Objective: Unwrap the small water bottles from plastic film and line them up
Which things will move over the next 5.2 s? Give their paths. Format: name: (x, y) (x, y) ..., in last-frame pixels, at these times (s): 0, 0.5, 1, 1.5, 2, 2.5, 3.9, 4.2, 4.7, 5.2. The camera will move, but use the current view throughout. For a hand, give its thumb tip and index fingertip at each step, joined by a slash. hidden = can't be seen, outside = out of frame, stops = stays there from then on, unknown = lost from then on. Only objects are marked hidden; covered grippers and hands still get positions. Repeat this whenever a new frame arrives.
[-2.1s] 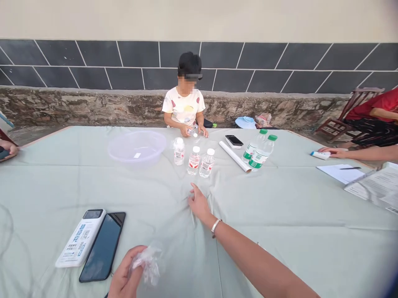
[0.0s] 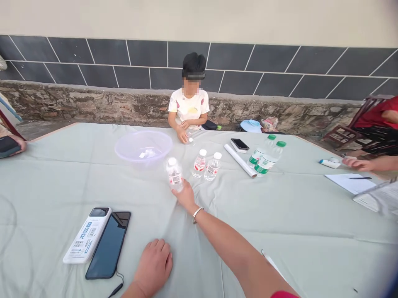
small water bottle with red label: (175, 175) outside (203, 292) (203, 293) outside (206, 295) outside outside (192, 295) hidden
white utility knife: (274, 267) (274, 267) (260, 257) (203, 229) outside outside stops
clear plastic film wrapper: (175, 174) outside (203, 289) (203, 290) (205, 296) (205, 291) outside outside outside outside
left hand: (166, 253)/(167, 259) (185, 267)/(185, 266) (191, 280)/(186, 269) (190, 280)/(185, 269) (191, 286)/(185, 273) (193, 282)/(185, 268) (191, 272)/(190, 252) (186, 274)/(170, 251) (199, 285)/(172, 247) unknown
right hand: (173, 188)/(180, 179) (202, 296)/(206, 297) outside/(286, 294) (219, 244)/(216, 255) outside outside/(244, 278) (213, 270)/(200, 250) (207, 288)/(195, 257) outside/(188, 262) outside/(190, 280)

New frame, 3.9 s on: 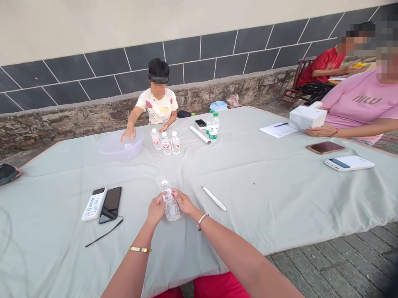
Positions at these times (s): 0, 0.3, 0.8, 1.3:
small water bottle with red label: (170, 202) (161, 204) (161, 199) hidden
clear plastic film wrapper: (170, 202) (163, 205) (167, 213) (165, 208)
left hand: (165, 199)/(165, 193) (162, 200)/(153, 196) (169, 202)/(153, 193) unknown
right hand: (174, 191)/(170, 189) (170, 198)/(166, 192) (174, 211)/(163, 196) (175, 219)/(165, 203)

